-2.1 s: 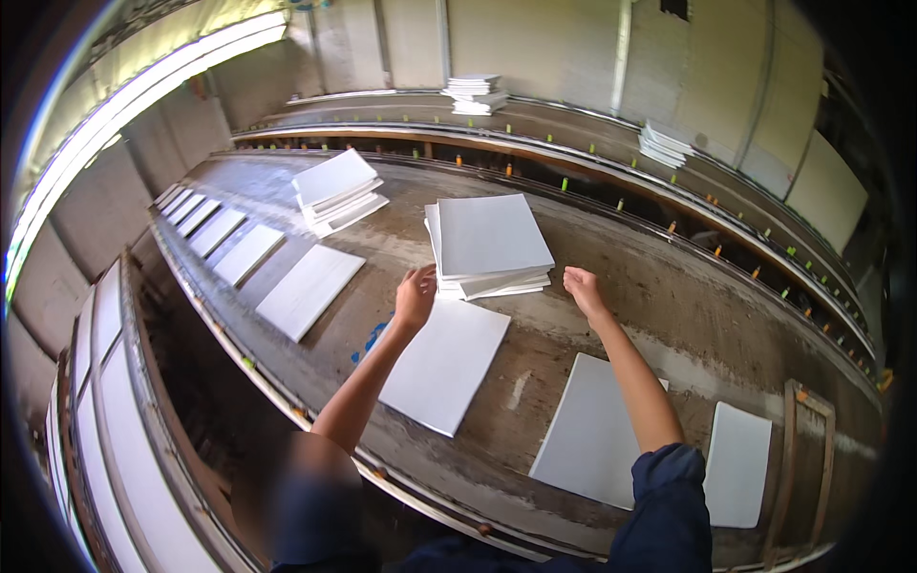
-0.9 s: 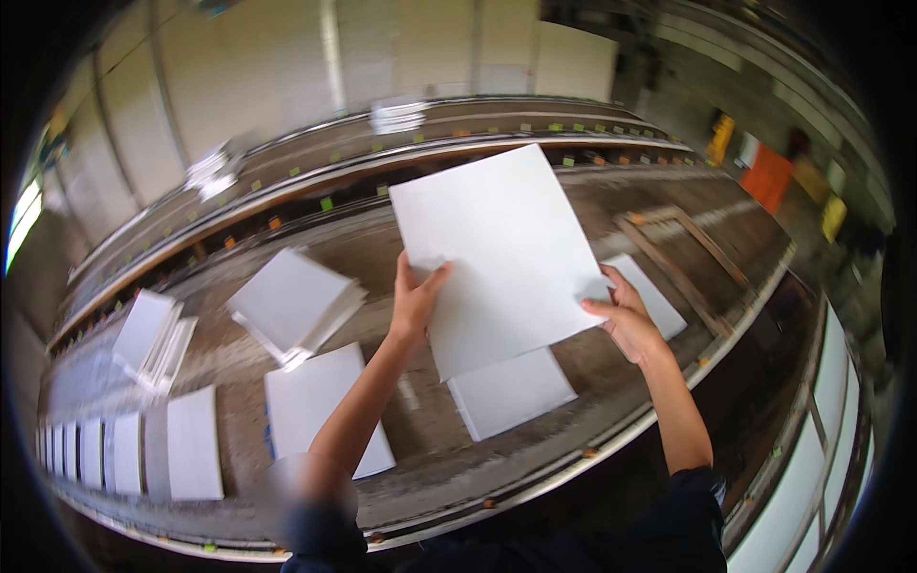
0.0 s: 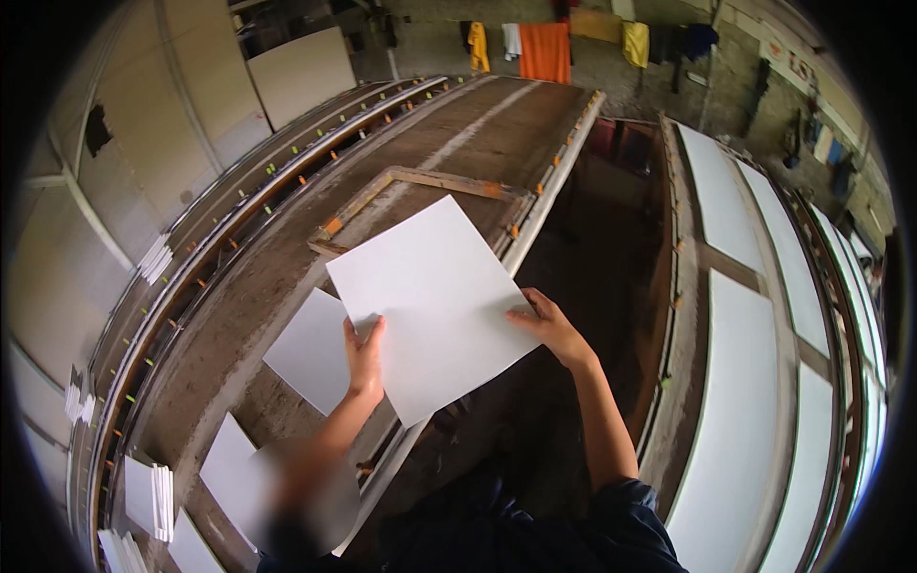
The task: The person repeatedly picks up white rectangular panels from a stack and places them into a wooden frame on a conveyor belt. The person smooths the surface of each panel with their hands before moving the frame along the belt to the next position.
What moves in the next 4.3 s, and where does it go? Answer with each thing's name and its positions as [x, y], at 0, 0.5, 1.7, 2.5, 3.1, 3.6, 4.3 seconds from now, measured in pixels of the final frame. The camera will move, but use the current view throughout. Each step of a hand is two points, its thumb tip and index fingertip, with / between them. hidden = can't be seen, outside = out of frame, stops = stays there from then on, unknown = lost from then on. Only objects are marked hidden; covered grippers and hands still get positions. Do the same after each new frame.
white rectangular panel: [433, 307] [431, 212] [419, 236] [422, 241] [418, 247] [421, 237] [421, 237]
left hand: [382, 318]/[364, 311] [394, 230]/[375, 232] [391, 265]/[379, 273] [394, 274]/[383, 274] [411, 277]/[388, 268] [435, 264]/[402, 249] [378, 242]/[347, 241]
right hand: [508, 316]/[508, 299] [478, 197]/[480, 189] [445, 214]/[439, 209] [445, 220]/[439, 209] [441, 229]/[435, 212] [431, 249]/[411, 237] [384, 221]/[375, 207]

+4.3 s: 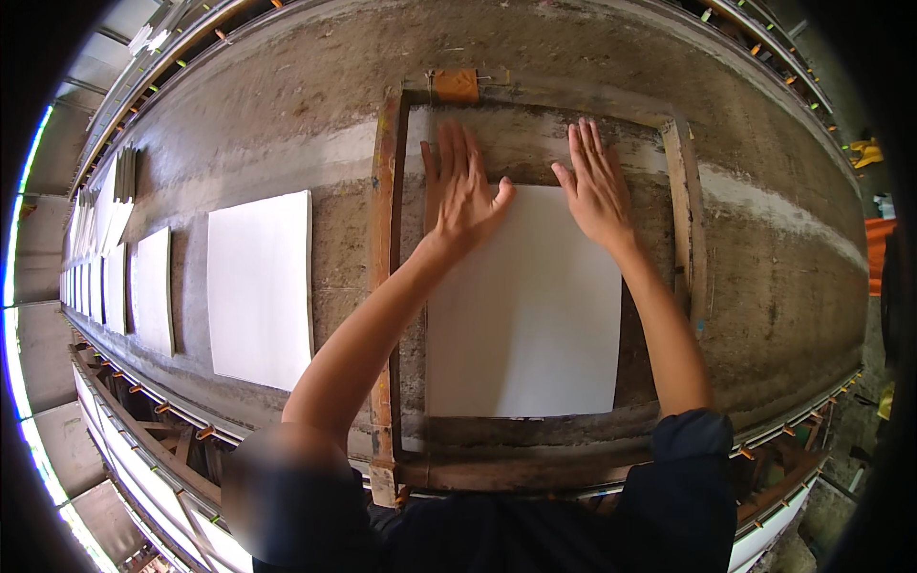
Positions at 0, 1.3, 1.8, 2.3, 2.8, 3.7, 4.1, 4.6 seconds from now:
wooden frame: [537, 284] [537, 284] [543, 300] [615, 289] [729, 296] [741, 309] [743, 281] [743, 281]
left hand: [504, 184]/[463, 129] [520, 408]/[548, 323] [399, 292]/[367, 227] [431, 261]/[414, 165] [640, 273]/[661, 213] [649, 287]/[668, 248] [654, 334]/[665, 302] [502, 456]/[514, 442]
right hand: [555, 165]/[577, 124] [530, 377]/[550, 306] [658, 299]/[698, 252] [729, 273]/[745, 238] [773, 291]/[781, 271] [775, 298]/[781, 290] [767, 320]/[775, 294] [604, 445]/[600, 434]

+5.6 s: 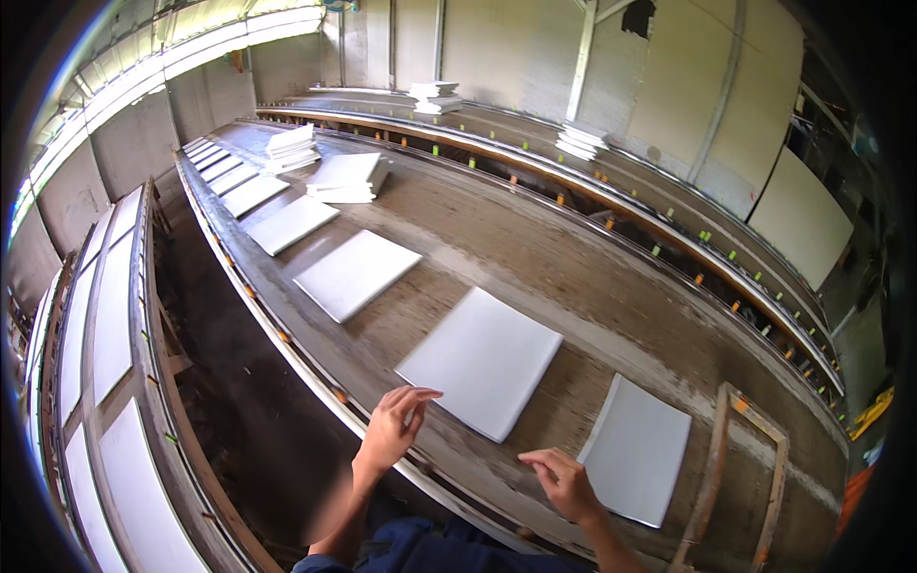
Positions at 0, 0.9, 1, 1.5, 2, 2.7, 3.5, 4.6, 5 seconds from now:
white rectangular panel: [344, 170] [344, 170] [344, 170] [344, 170] [355, 176] [347, 144] [409, 324] [618, 474] [697, 558]
left hand: [424, 407]/[437, 396] [293, 309]/[298, 296] [283, 289]/[288, 278] [285, 204]/[288, 194] [331, 194]/[330, 196] [319, 181]/[321, 179] [386, 326]/[416, 268] [578, 450]/[606, 398] [657, 528]/[681, 482]
right hand: [538, 466]/[527, 458] [363, 330]/[359, 316] [354, 311]/[350, 298] [345, 205]/[347, 195] [380, 200]/[389, 187] [359, 164]/[380, 158] [403, 408]/[455, 418] [610, 550]/[638, 554] outside

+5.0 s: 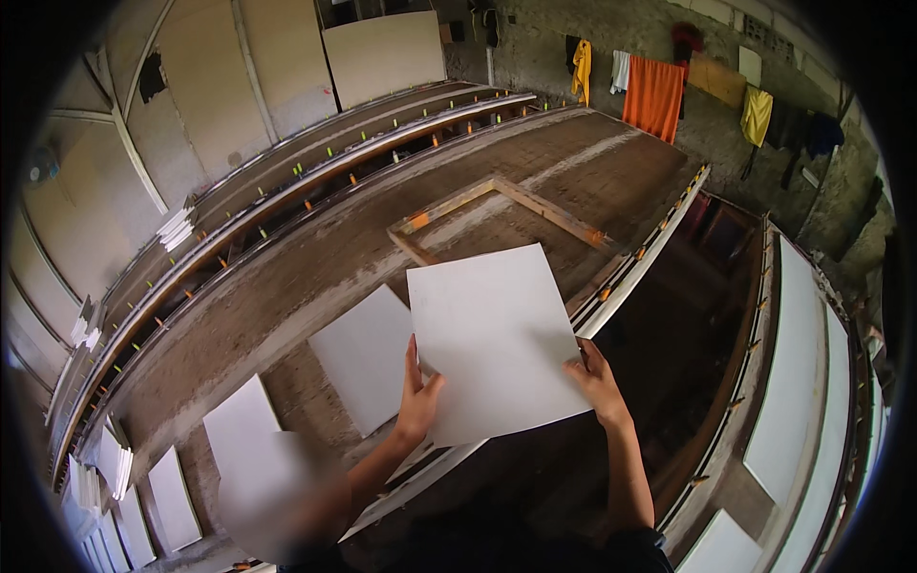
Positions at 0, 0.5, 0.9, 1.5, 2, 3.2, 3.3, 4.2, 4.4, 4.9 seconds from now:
white rectangular panel: [494, 344] [535, 261] [516, 236] [508, 258] stops
left hand: [441, 374]/[410, 333] [490, 289]/[454, 262] [477, 268]/[452, 250] [471, 279]/[442, 280] [472, 281]/[445, 283] [485, 289]/[452, 285] [485, 290]/[453, 284] [496, 281]/[463, 267] [488, 265]/[455, 250] [478, 251]/[441, 247]
right hand: [564, 360]/[567, 336] [573, 259]/[575, 247] [551, 223]/[550, 211] [532, 245]/[528, 235] [529, 247]/[524, 238] [524, 259]/[523, 240] [524, 260]/[523, 242] [523, 284]/[507, 259] [501, 268]/[481, 248] [489, 242]/[474, 229]

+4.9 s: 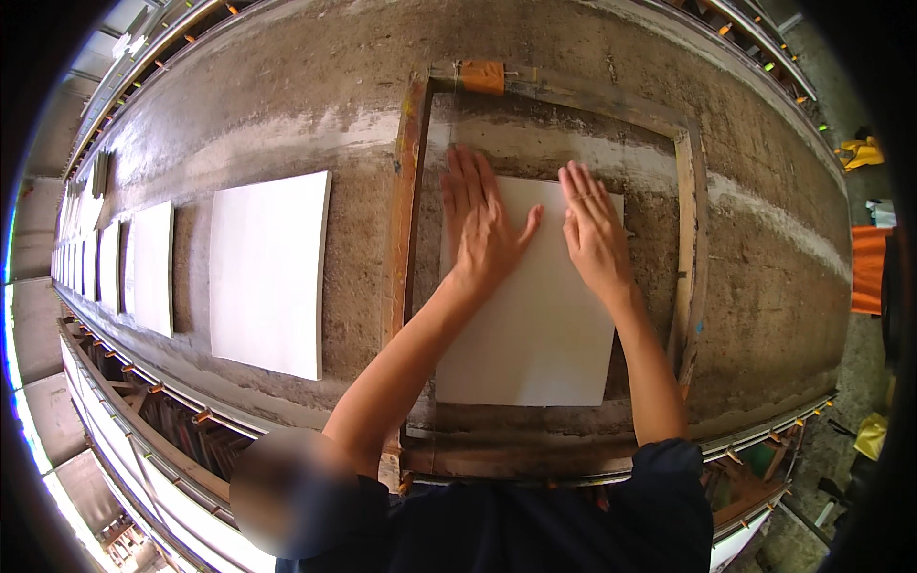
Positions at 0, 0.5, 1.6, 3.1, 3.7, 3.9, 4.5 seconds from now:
wooden frame: [547, 275] [547, 275] [553, 285] [731, 315] [730, 316] [741, 286] [741, 286]
left hand: [538, 210]/[481, 154] [532, 249]/[500, 182] [415, 302]/[411, 243] [652, 317]/[673, 313] [657, 316]/[663, 302] [667, 335]/[671, 314] [577, 443]/[594, 434]
right hand: [571, 210]/[568, 171] [577, 227]/[611, 194] [664, 309]/[693, 270] [767, 323]/[763, 324] [769, 324]/[768, 307] [770, 323]/[776, 301] [675, 434]/[678, 419]

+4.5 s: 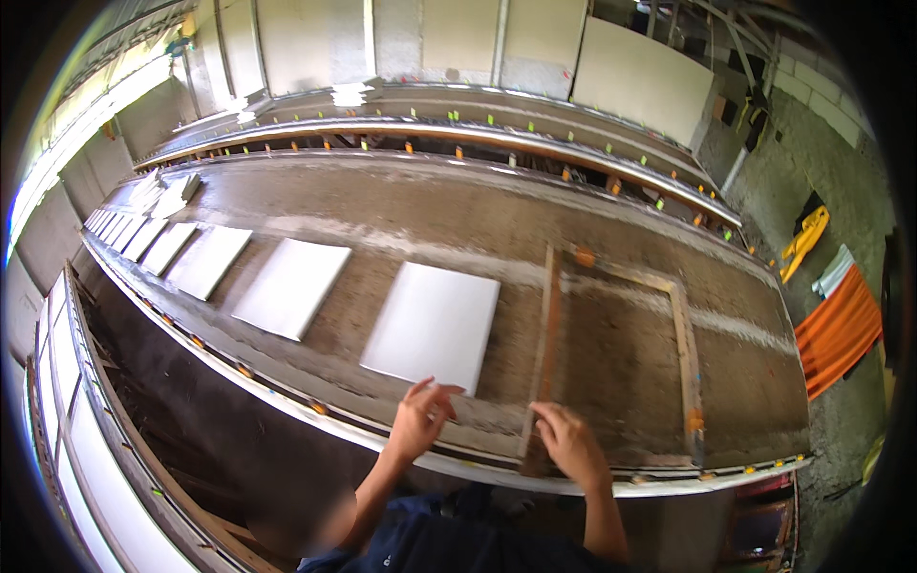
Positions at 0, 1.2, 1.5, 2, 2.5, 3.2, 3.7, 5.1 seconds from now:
white rectangular panel: [173, 196] [173, 196] [173, 196] [173, 196] [173, 196] [173, 196] [173, 196] [156, 228]
left hand: [448, 400]/[460, 393] [241, 345]/[243, 329] [204, 336]/[204, 323] [168, 311]/[168, 302] [153, 283]/[154, 276] [130, 237]/[131, 232] [164, 219]/[163, 221] [147, 259]/[156, 235]
right hand: [544, 424]/[541, 406] [308, 355]/[300, 342] [238, 335]/[235, 321] [192, 303]/[191, 295] [184, 290]/[181, 284] [155, 223]/[154, 221] [194, 199]/[198, 195] [159, 255]/[178, 252]

